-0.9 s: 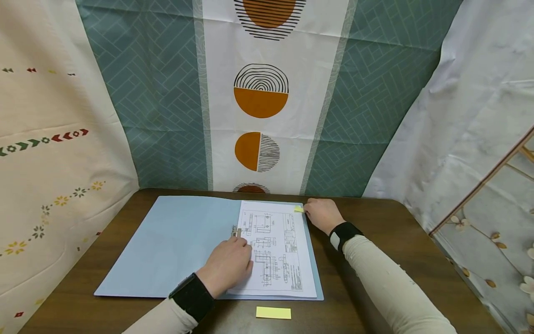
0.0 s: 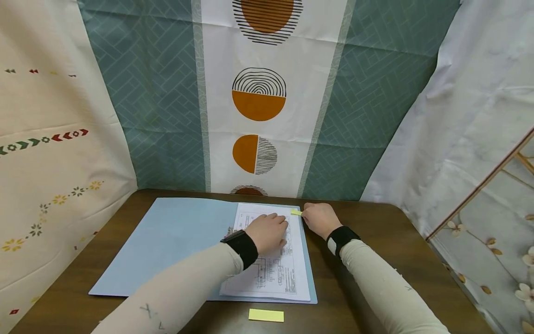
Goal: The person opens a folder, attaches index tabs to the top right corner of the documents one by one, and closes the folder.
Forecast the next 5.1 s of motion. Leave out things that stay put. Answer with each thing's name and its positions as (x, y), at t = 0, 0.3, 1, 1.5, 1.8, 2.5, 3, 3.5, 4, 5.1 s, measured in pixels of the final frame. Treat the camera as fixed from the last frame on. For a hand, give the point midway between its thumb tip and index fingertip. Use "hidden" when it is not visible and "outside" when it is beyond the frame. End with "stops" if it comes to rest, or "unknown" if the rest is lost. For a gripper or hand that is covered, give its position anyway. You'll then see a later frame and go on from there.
left hand: (283, 234) (292, 230) (295, 224) stops
right hand: (302, 218) (302, 218) (303, 218) (303, 218) (302, 217) (302, 217) (302, 217) (302, 219) (300, 224) (304, 266)

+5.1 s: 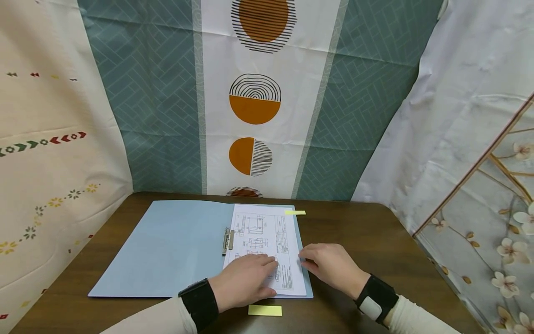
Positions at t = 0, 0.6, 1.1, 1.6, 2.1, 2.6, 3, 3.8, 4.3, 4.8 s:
yellow index tab: (295, 212) (295, 212) (295, 212) (295, 212) (295, 212) (297, 211) (267, 200) (204, 178) (192, 201) (191, 203)
white technical drawing sheet: (264, 246) (264, 246) (264, 246) (265, 245) (266, 239) (264, 234) (255, 225) (221, 236) (215, 234) (205, 240)
left hand: (274, 282) (274, 289) (269, 291) (268, 287) (268, 273) (257, 263) (231, 257) (195, 273) (202, 273) (210, 274)
right hand: (299, 263) (304, 283) (305, 291) stops

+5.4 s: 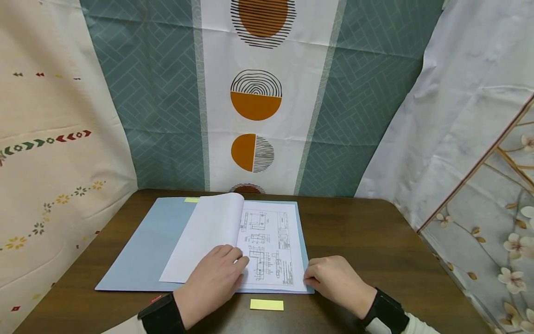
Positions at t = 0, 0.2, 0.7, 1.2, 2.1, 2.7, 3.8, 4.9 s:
pad of yellow index tabs: (267, 304) (267, 304) (267, 304) (267, 304) (267, 305) (267, 304) (271, 292) (271, 247)
left hand: (240, 271) (250, 283) (259, 295) (262, 311) (261, 311) (259, 311) (260, 295) (264, 250)
right hand: (303, 285) (303, 285) (303, 285) (303, 285) (303, 285) (302, 285) (303, 285) (289, 257)

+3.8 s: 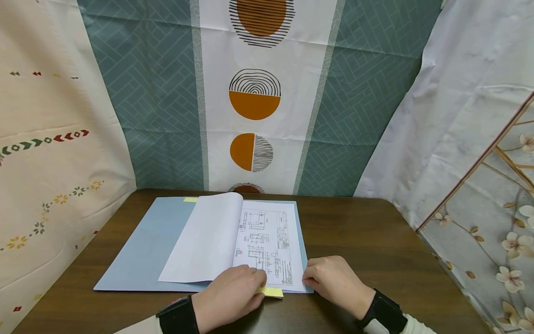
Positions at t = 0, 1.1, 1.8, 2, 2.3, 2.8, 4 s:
pad of yellow index tabs: (270, 291) (270, 246) (267, 244) (267, 245) (265, 246) (266, 247) (270, 247)
left hand: (259, 295) (263, 250) stops
right hand: (302, 284) (288, 256) (271, 248) (272, 251) (273, 253) (276, 249) (278, 251)

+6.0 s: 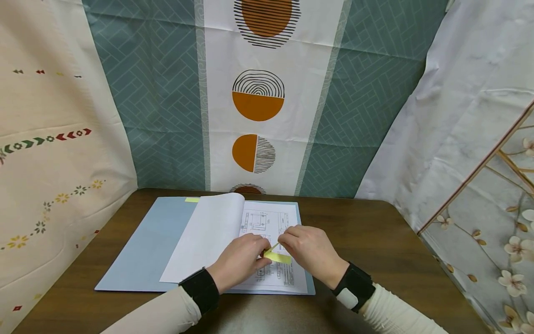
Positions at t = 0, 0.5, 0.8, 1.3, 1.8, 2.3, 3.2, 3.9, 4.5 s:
pad of yellow index tabs: (276, 257) (273, 258) (272, 258) (270, 280) (267, 304) (264, 311) stops
yellow index tab: (275, 246) (274, 240) (274, 240) (278, 238) (279, 239) (279, 240) (282, 240) (289, 223) (291, 211)
left hand: (267, 260) (264, 262) (264, 263) (262, 285) (258, 310) (254, 317) (258, 271) (250, 255) (251, 255)
right hand: (279, 245) (283, 241) (284, 241) (287, 241) (288, 243) (288, 243) (291, 243) (294, 226) (297, 210)

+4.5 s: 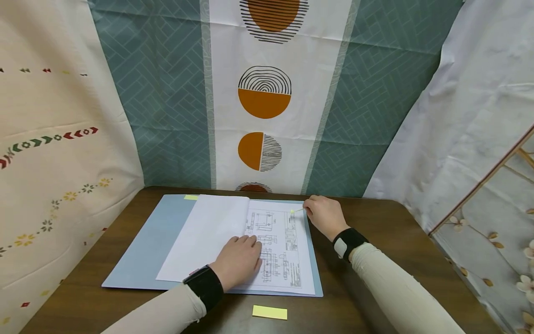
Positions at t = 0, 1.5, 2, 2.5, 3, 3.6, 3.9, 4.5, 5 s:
left hand: (257, 255) (258, 254) (258, 254) (257, 255) (258, 255) (295, 226) (301, 223) (299, 219) (297, 217)

